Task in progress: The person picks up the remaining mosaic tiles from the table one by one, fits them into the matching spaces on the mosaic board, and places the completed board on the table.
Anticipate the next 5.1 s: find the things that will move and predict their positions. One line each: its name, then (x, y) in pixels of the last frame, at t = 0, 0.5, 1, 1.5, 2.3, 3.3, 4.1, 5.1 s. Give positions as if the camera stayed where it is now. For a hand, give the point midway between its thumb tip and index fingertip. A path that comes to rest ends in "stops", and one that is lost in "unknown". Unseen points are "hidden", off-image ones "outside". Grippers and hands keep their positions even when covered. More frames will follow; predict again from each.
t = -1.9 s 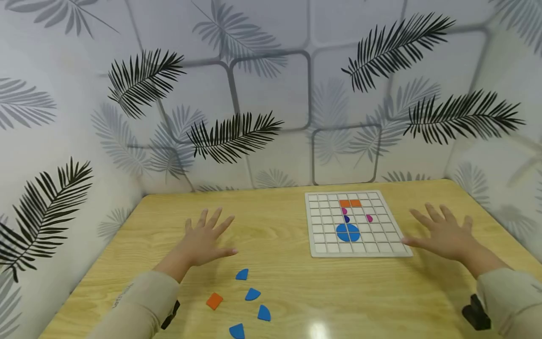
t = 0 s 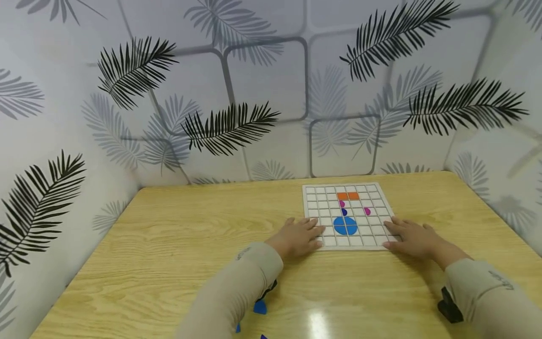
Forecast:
white grid mosaic board: (349, 216) (346, 218) (339, 222) (331, 228) (318, 237) stops
right hand: (375, 228) (372, 230) (367, 234) (364, 241) (355, 255) stops

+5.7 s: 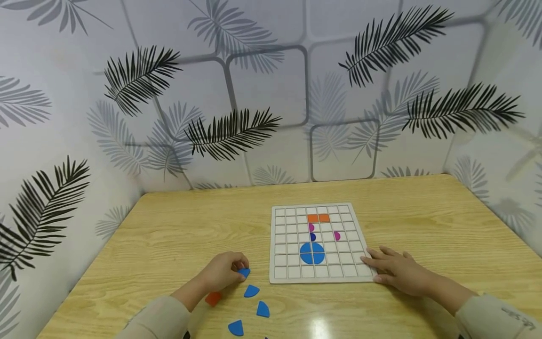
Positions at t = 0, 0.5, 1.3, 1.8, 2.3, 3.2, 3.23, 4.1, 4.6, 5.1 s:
blue quarter-circle tile: (244, 273) (246, 265) (273, 250) (301, 247) (324, 249) (345, 255) stops
left hand: (251, 265) (252, 256) (277, 242) (302, 239) (324, 240) (344, 244) stops

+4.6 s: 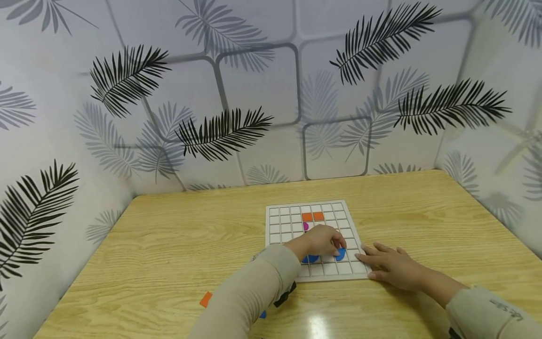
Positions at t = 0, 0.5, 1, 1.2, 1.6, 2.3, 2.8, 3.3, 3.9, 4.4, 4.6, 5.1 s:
blue quarter-circle tile: (246, 292) (246, 292) (246, 292) (246, 292) (246, 292) (246, 292) (246, 292) (246, 292) (246, 292) (246, 291) (247, 288) (253, 264)
left hand: (338, 245) (337, 245) (329, 243) (321, 245) (309, 248) (278, 258) (263, 267) (254, 276) (252, 282) (251, 281) (253, 277) (258, 256)

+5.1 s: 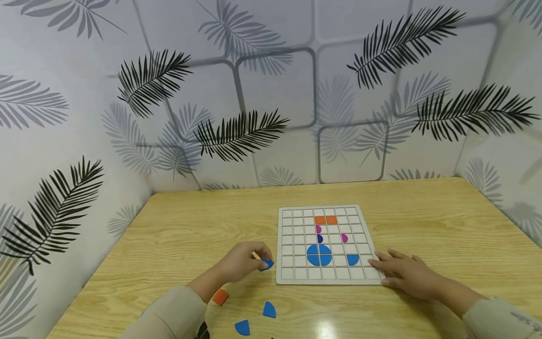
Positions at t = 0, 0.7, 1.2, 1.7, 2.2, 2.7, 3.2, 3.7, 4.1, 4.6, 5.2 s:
blue quarter-circle tile: (267, 264) (285, 252) (303, 252) (319, 250) (330, 254) (337, 257) (342, 259) stops
left hand: (271, 256) (287, 245) (305, 245) (318, 242) (329, 245) (336, 248) (340, 249) stops

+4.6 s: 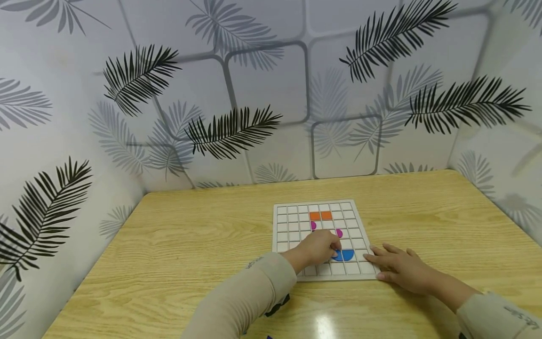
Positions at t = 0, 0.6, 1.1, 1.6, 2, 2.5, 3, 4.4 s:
left hand: (335, 245) (335, 247) (336, 248) (336, 249) (336, 247) (337, 242) (329, 240) (262, 295)

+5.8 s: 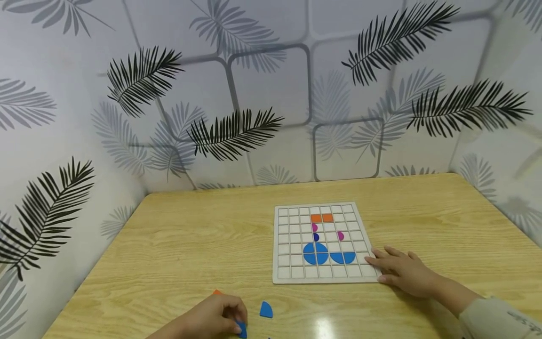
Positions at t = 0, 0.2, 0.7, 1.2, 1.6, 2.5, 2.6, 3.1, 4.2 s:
blue quarter-circle tile: (242, 330) (245, 325) (266, 293) (290, 273) (303, 257) (323, 242) (327, 243) (337, 248) (336, 248)
left hand: (247, 314) (249, 309) (268, 282) (294, 262) (306, 249) (323, 235) (326, 234) (335, 237) (334, 238)

